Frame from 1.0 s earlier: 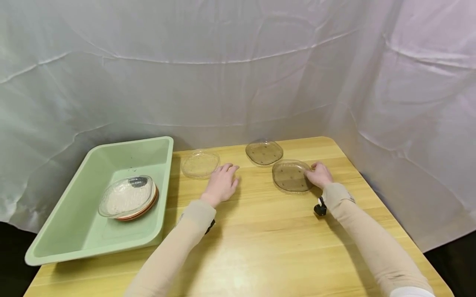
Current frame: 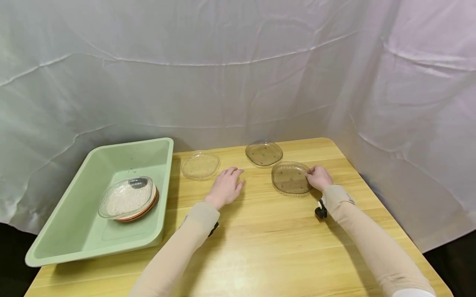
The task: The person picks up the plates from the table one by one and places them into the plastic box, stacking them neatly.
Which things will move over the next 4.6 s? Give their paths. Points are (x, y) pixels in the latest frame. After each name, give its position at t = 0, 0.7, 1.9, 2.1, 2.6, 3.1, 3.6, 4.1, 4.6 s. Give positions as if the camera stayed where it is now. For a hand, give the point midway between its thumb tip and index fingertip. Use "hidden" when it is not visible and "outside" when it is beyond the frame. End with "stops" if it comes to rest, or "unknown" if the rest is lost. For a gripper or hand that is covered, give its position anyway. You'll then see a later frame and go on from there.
smoky transparent plate with dots: (292, 178) (287, 182) (256, 183) (252, 180) (245, 180) (242, 180) (241, 182) (238, 181) (234, 174)
right hand: (308, 173) (304, 173) (273, 175) (270, 174) (263, 175) (259, 174) (257, 174) (257, 172) (256, 169)

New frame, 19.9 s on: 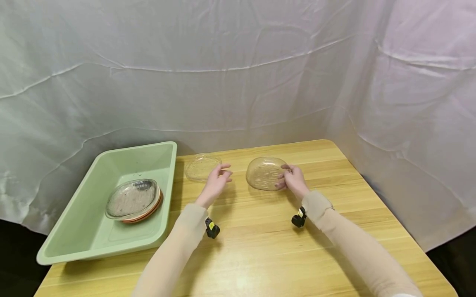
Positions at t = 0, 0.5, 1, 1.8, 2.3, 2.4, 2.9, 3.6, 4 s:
smoky transparent plate with ripples: (267, 174) (261, 178) (253, 182) (244, 189) (243, 189) (243, 189) (240, 187) (237, 183) hidden
left hand: (232, 168) (228, 171) (225, 172) (232, 176) (231, 181) (231, 181) (228, 179) (225, 175) unknown
right hand: (284, 170) (278, 173) (270, 176) (260, 180) (257, 179) (257, 179) (257, 176) (256, 172) unknown

